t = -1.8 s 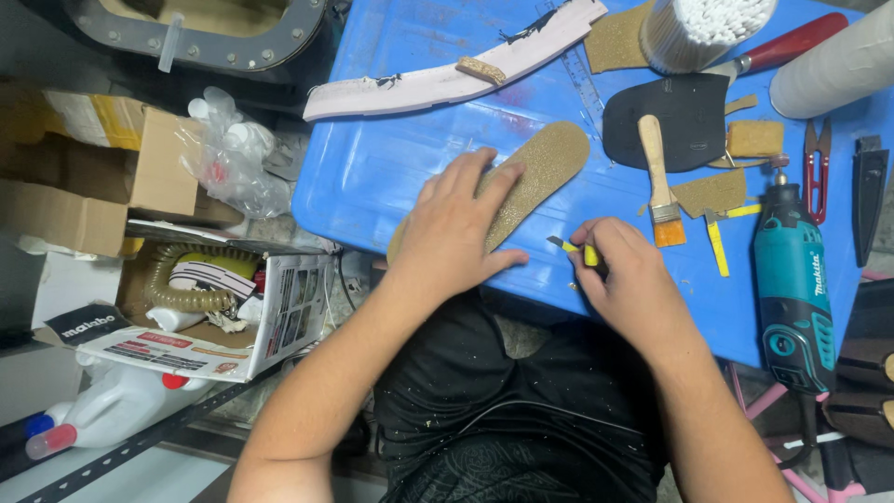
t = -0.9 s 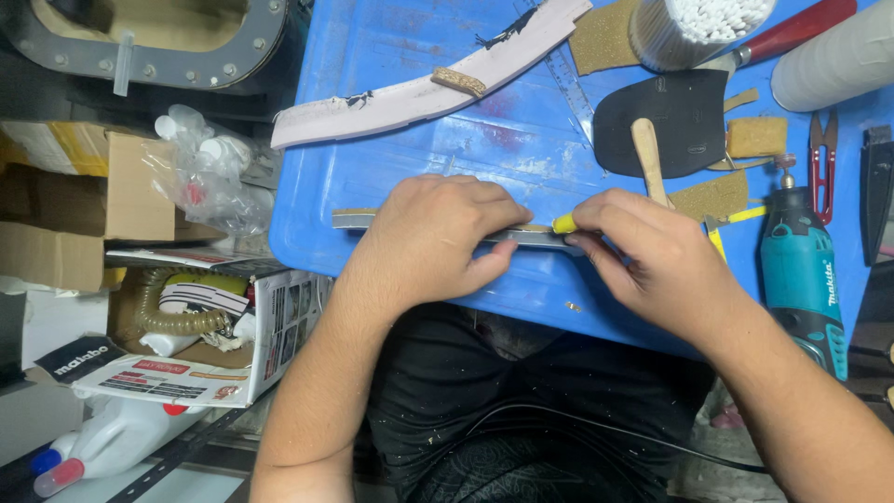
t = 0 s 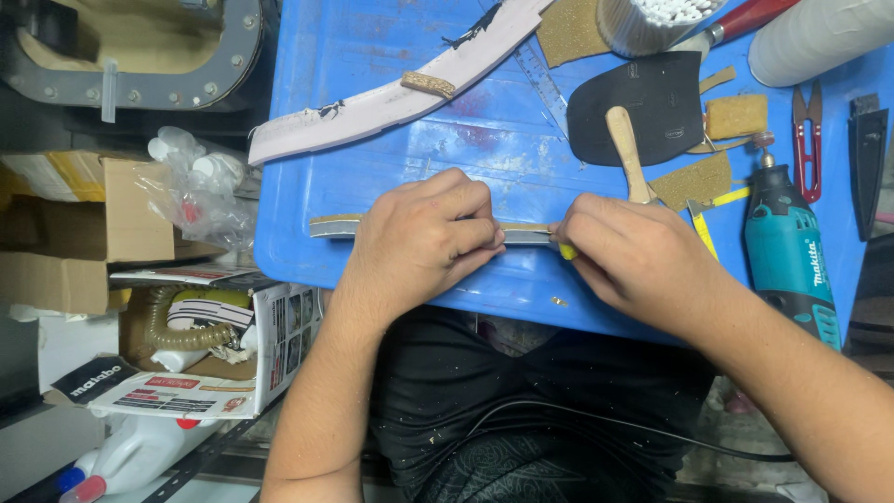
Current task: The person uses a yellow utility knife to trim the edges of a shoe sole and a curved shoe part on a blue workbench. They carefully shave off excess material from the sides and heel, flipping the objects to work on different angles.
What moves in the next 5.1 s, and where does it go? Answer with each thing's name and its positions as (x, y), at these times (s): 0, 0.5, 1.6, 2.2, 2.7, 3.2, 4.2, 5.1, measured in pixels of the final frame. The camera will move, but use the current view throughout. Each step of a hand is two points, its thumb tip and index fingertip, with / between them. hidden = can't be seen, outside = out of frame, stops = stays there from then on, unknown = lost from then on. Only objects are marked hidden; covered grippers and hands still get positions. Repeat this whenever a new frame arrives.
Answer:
yellow utility knife: (566, 249) (594, 244) (607, 245) (622, 241) (561, 247) (553, 254) (553, 252) (593, 256)
right hand: (566, 255)/(568, 243) (586, 251)/(601, 241) (593, 247)/(618, 242) (599, 247)/(627, 245) (556, 254)/(563, 239) (558, 259)/(550, 241) (557, 258)/(549, 240) (596, 261)/(592, 241)

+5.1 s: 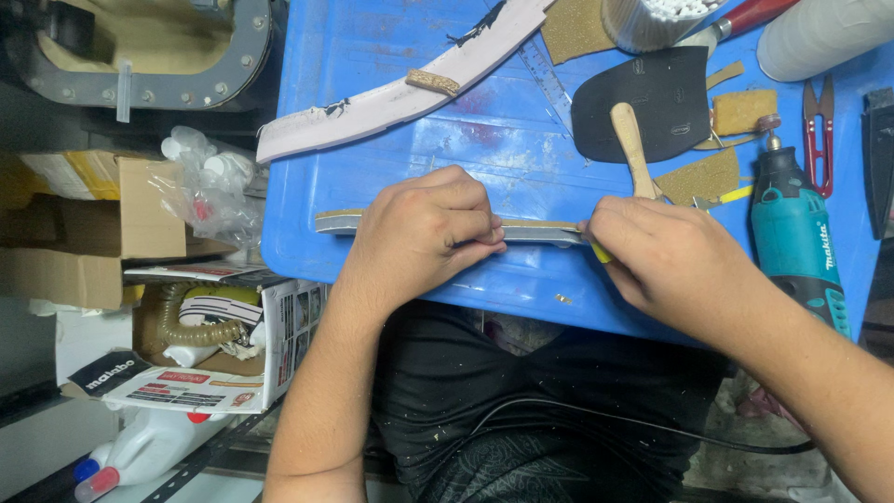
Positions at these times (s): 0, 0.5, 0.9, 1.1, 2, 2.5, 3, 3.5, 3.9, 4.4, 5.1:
tan and gray shoe sole: (448, 228) (447, 230) (449, 234) (450, 234) (446, 239) (444, 235) (444, 242) (446, 245) (446, 240) (449, 239) (442, 251)
yellow utility knife: (599, 250) (559, 247) (544, 251) (541, 251) (567, 257) (599, 241) (555, 259) (526, 253) (560, 255) (604, 254) (622, 226)
left hand: (504, 245)/(491, 232) (479, 232)/(481, 200) (487, 216)/(482, 195) (491, 218)/(482, 198) (508, 227)/(482, 225) (513, 228)/(481, 228) (491, 239)/(497, 203) (493, 233)/(487, 219) (501, 231)/(489, 231) (511, 230)/(481, 231) (500, 269)/(472, 200)
right hand: (602, 255)/(598, 235) (557, 252)/(560, 239) (547, 253)/(541, 238) (543, 256)/(542, 240) (577, 261)/(577, 252) (602, 250)/(605, 234) (563, 268)/(558, 253) (550, 274)/(551, 265) (572, 264)/(565, 249) (617, 263)/(612, 248) (619, 242)/(640, 221)

